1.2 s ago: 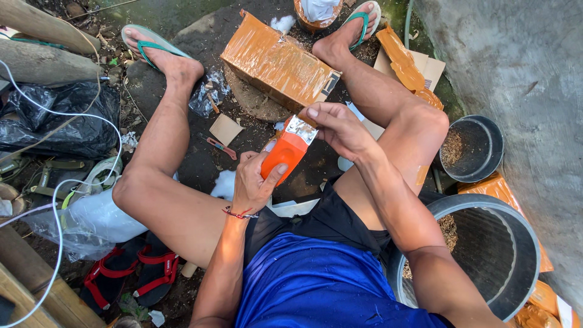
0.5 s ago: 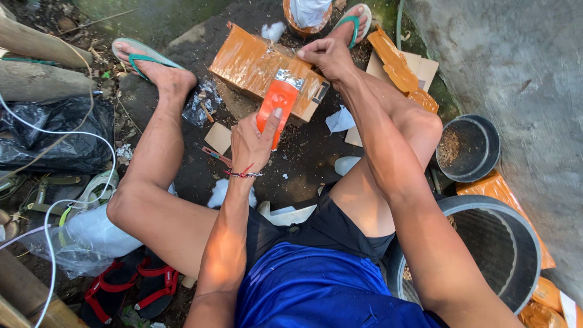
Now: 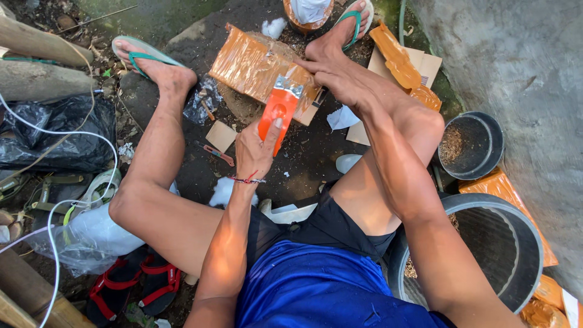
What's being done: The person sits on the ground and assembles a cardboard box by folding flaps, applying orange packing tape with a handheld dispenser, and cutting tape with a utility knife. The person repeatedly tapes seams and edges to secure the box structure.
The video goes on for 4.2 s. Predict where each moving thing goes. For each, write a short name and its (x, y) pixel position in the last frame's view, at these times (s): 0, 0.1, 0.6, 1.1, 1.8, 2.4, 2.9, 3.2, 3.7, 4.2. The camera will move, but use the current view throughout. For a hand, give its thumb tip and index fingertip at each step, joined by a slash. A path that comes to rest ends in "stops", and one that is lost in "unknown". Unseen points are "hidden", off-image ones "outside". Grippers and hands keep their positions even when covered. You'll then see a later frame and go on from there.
cardboard box wrapped in orange tape: (265, 73) (266, 74) (261, 72) (253, 75) (266, 67) (310, 176) (307, 163) (302, 165) (271, 153) (296, 201)
orange handheld tape dispenser: (280, 111) (281, 113) (276, 109) (260, 136) (248, 144) (267, 109) stops
left hand: (279, 120)/(275, 134) (280, 121)/(277, 137) (275, 114)/(271, 132) (258, 140)/(253, 153) (260, 159)/(249, 159) (256, 146)/(282, 145) (294, 183)/(300, 173) (315, 197)/(315, 181) (307, 192)/(302, 174) (321, 306)/(305, 264)
right hand: (315, 80)/(298, 68) (314, 89)/(301, 82) (293, 120)/(304, 62) (291, 116)/(289, 47) (279, 99)/(304, 40) (340, 185)/(337, 135) (309, 202)/(347, 151) (325, 163)/(358, 122) (313, 234)/(306, 171) (325, 230)/(332, 151)

